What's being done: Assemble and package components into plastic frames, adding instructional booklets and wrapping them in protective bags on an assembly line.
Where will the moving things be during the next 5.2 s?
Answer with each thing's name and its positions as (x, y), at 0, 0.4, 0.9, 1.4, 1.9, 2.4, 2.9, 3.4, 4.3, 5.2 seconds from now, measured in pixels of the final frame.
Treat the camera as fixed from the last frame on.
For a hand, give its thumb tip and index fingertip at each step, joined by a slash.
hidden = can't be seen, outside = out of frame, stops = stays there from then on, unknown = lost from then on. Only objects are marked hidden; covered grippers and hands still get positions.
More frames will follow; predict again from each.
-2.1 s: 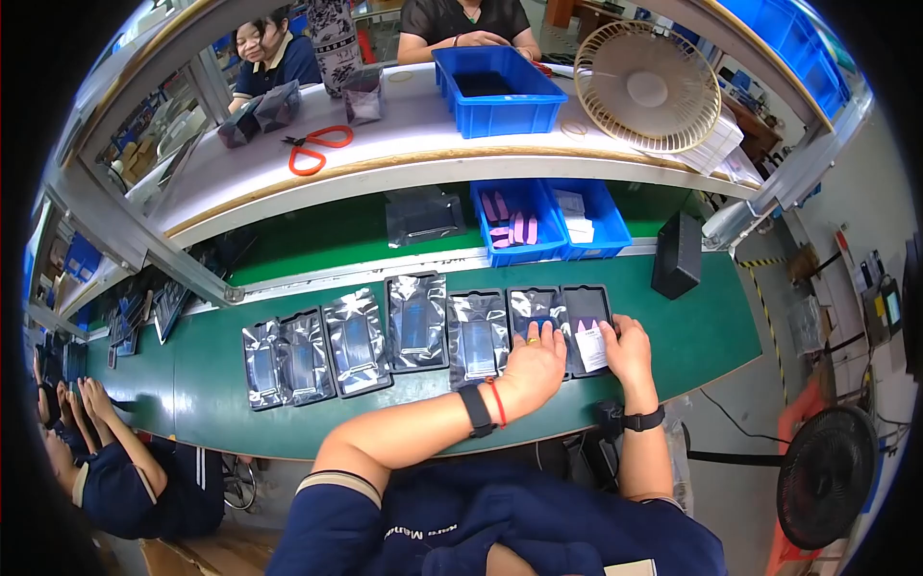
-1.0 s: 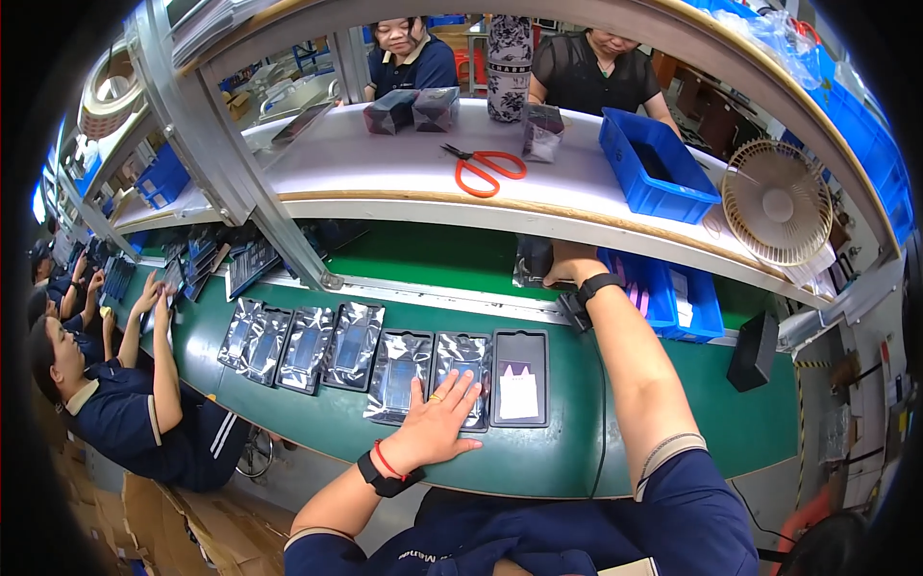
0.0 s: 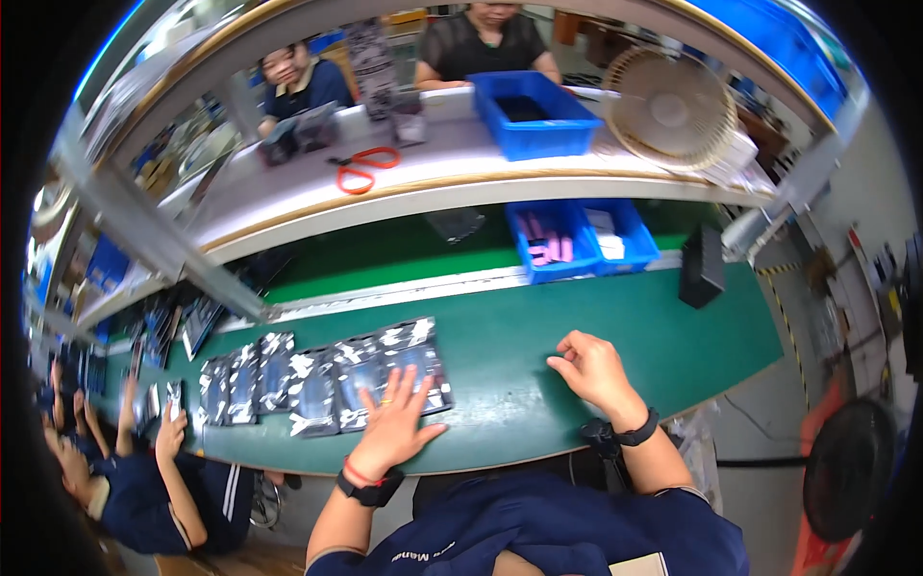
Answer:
black plastic tray: (414, 367) (338, 359) (349, 368) stops
screen in silver bag: (414, 361) (344, 358) (349, 368) stops
tray with bagged screen: (361, 380) (334, 385) (305, 390) stops
tray with bagged screen: (313, 390) (295, 396) (268, 405) stops
stack of black trays: (701, 265) (701, 265) (701, 265) (687, 290) (631, 340) (561, 328) (515, 344) (526, 345) (569, 344) (550, 354)
black plastic tray: hidden hidden hidden hidden hidden hidden hidden hidden (405, 358) (372, 391)
black plastic tray: hidden hidden hidden hidden hidden hidden (591, 323) (621, 316) stops
left hand: (443, 430)/(427, 381) (359, 392)/(344, 360) (554, 410)/(563, 368) (580, 395)/(582, 372) (637, 356)/(637, 357) (570, 353)/(555, 357) (528, 353)/(526, 352) (526, 360)/(516, 378) (436, 397)/(414, 362) (480, 357)/(465, 380)
right hand: (554, 364)/(567, 355) (700, 470)/(704, 473) (712, 385)/(724, 384) (693, 284)/(700, 301) (654, 352)/(661, 366) (599, 330)/(609, 326) (599, 322)/(604, 335) (529, 350)/(543, 354) (588, 329)/(598, 337) (566, 341)/(568, 353)

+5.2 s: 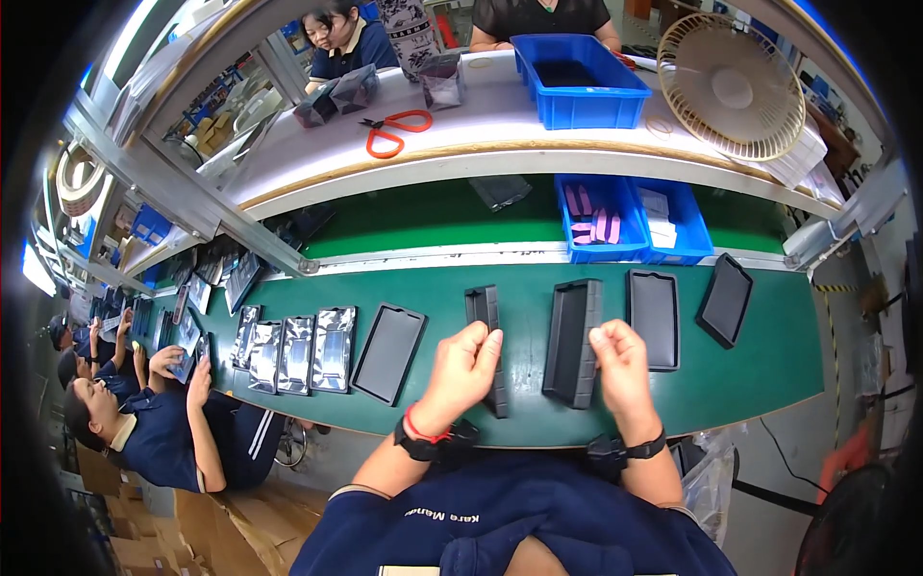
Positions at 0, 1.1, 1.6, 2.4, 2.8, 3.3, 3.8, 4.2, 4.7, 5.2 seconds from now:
stack of black trays: (573, 343) (595, 350) hidden hidden hidden hidden hidden hidden hidden hidden
black plastic tray: (486, 346) (435, 364) (435, 364) (435, 364) (435, 364) (435, 364) (435, 364) (435, 364) (435, 364) (422, 362)
black plastic tray: hidden (574, 349) (545, 346) stops
black plastic tray: (653, 320) (653, 320) (656, 314) (694, 326) (718, 317) (714, 323) (748, 334) (749, 349) stops
left hand: (499, 334)/(482, 356) (579, 337)/(564, 364) (574, 383)/(572, 344) (683, 342)/(670, 346) (680, 336)/(663, 344) (715, 328)/(703, 342) (724, 338)/(711, 352) (692, 397)/(693, 377) (606, 418)/(616, 390) (437, 410)/(402, 361)
right hand: (593, 330)/(593, 344) (622, 333)/(618, 349) (663, 322)/(679, 319) (678, 354)/(684, 354) (731, 318)/(725, 319) (717, 334)/(714, 345) (769, 328)/(764, 334) (759, 354)/(764, 348) (678, 277)/(686, 248) (607, 250)/(601, 209)

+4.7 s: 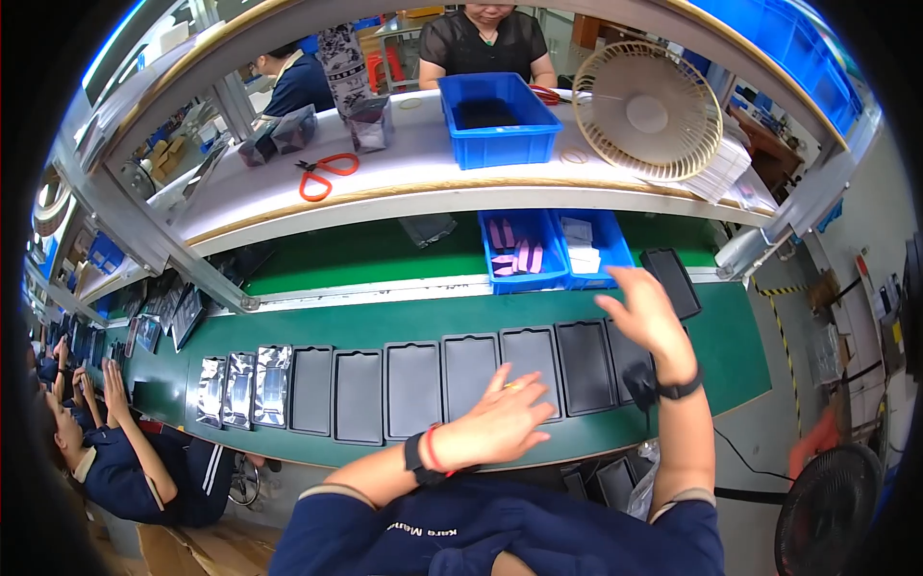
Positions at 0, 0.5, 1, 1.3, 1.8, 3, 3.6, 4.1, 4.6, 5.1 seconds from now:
black plastic tray: (358, 396) (361, 392) (369, 379) stops
black plastic tray: (472, 374) (472, 374) (472, 374) (472, 374) (472, 374) (472, 374) (442, 299) (481, 363) stops
pink adhesive strip sheets: hidden hidden (531, 237) (432, 321) (305, 418) (326, 386) (386, 376) (479, 364) (483, 375) (485, 372)
left hand: (541, 439)/(549, 412) (379, 438)/(344, 392) (377, 405)/(352, 381) (407, 376)/(409, 344) (314, 431)/(321, 418) (333, 399)/(328, 387) (390, 386)/(393, 377) (483, 379)/(479, 349) (490, 411)/(485, 382) (493, 412)/(490, 383)
right hand: (605, 301)/(612, 273) (538, 279)/(533, 240) (534, 239)/(528, 222) (441, 310)/(438, 309) (325, 346)/(329, 339) (379, 352)/(380, 339) (471, 344)/(471, 338) (516, 407)/(516, 393) (519, 233)/(520, 216) (516, 223)/(516, 206)

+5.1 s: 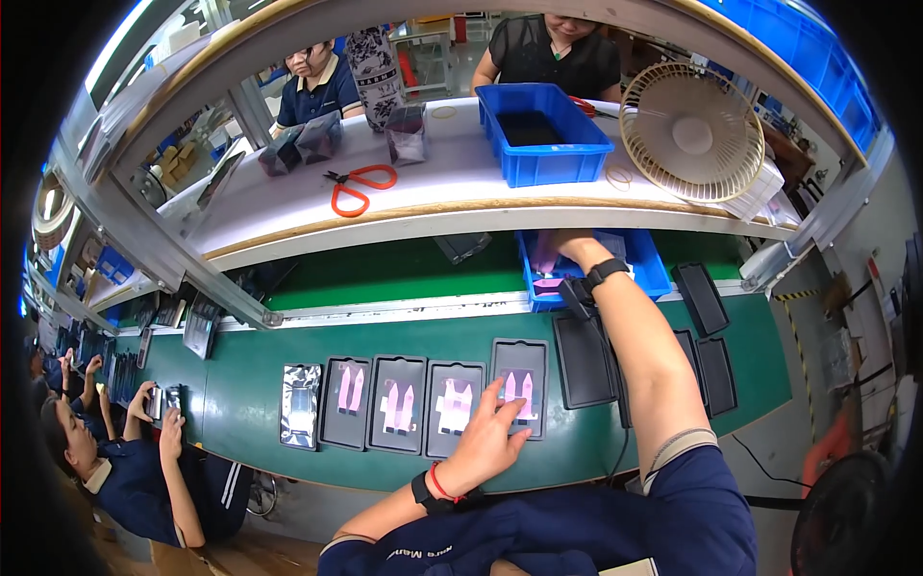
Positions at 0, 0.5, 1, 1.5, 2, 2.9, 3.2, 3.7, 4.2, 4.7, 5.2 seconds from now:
pink adhesive strip sheets: (545, 259) (566, 372) (541, 368) (589, 372) (591, 371) (545, 274) (541, 270) (563, 276) stops
pink adhesive strip sheet: hidden hidden hidden hidden (615, 385) (665, 368) stops
stack of white instruction cards: hidden hidden hidden hidden hidden (612, 273) (612, 273) (609, 281) (630, 265) (501, 367) (387, 400)
left hand: (527, 432)/(522, 404) (566, 379)/(582, 377) (554, 376)/(552, 362) (600, 383)/(601, 366) (611, 386)/(610, 368) (547, 276)/(546, 256) (541, 273)/(533, 239) (554, 302)/(549, 259) (540, 331)/(543, 305) (502, 367)/(518, 351) (391, 404)/(386, 380)
right hand: (538, 238)/(537, 220) (579, 345)/(571, 350) (585, 340)/(597, 331) (620, 375)/(625, 374) (619, 376)/(624, 378) (718, 368)/(723, 370) (691, 345)/(702, 344) (591, 275)/(607, 254) (634, 258)/(642, 248) (528, 333)/(528, 335) (416, 390)/(426, 386)

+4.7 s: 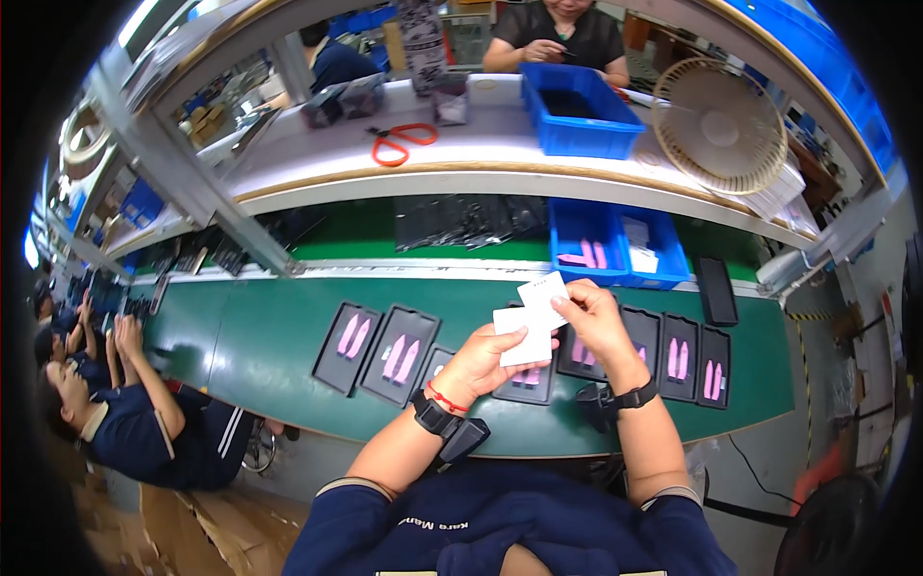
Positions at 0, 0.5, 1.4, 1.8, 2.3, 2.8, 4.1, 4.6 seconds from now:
black plastic tray: (525, 372) (525, 372) (525, 372) (525, 372) (525, 372) (525, 372) (507, 332) (494, 348)
stack of white instruction cards: (525, 328) (408, 348) (340, 375) (308, 375) (348, 368) (413, 386) (450, 358) (492, 355)
white instruction card: hidden hidden (342, 354) (338, 342) (323, 341) stops
white instruction card: hidden hidden hidden hidden (379, 366) (365, 353) stops
white instruction card: hidden hidden hidden hidden hidden (457, 392) (410, 376) (410, 376)
left hand: (526, 328)/(543, 316) (412, 354)/(409, 330) (347, 381)/(341, 358) (313, 382)/(306, 364) (357, 377)/(351, 354) (425, 395)/(435, 375) (459, 356)/(456, 340) (502, 351)/(509, 338)
right hand: (555, 301)/(554, 303) (437, 343)/(448, 341) (377, 355)/(375, 341) (365, 328)/(369, 309) (401, 351)/(405, 329) (463, 380)/(476, 376) (522, 333)/(525, 317) (575, 331)/(574, 332)

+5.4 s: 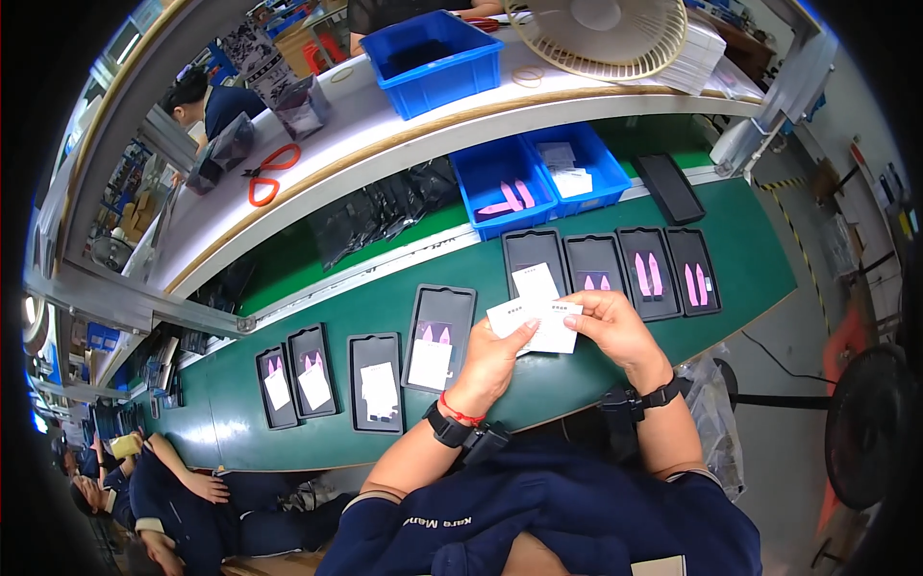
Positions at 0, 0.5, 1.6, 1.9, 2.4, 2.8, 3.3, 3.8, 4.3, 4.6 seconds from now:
black plastic tray: (535, 268) (535, 268) (535, 268) (535, 268) (535, 268) (535, 268) (535, 268) (528, 284) (534, 334) (534, 334)
stack of white instruction cards: (519, 321) (539, 317) (568, 302) (584, 295) (567, 253) (575, 171) (577, 180) stops
white instruction card: (558, 325) (574, 323) (592, 292) (592, 292) (592, 292) (592, 292) (592, 292) hidden hidden hidden
white instruction card: hidden hidden (604, 308) (659, 271) (654, 279) stops
white instruction card: hidden hidden hidden hidden (714, 267) (700, 282) (683, 294) stops
screen in silver bag: hidden hidden hidden hidden hidden hidden (325, 237) (328, 236) (290, 258) (262, 359)
left hand: (537, 324)/(536, 307) (550, 321)/(547, 301) (577, 313)/(574, 290) (573, 306)/(571, 284) (574, 268)/(574, 243) (570, 167)/(558, 138) (508, 261)/(515, 220) (352, 258)/(351, 216) (295, 280)/(311, 251) (267, 391)/(275, 365)
right hand: (561, 315)/(556, 316) (582, 316)/(582, 314) (610, 296)/(613, 299) (660, 264)/(665, 263) (705, 265)/(701, 271) (694, 283)/(714, 266) (693, 281)/(708, 266) (507, 263)/(521, 228) (419, 277)/(391, 247) (382, 241)/(346, 220)

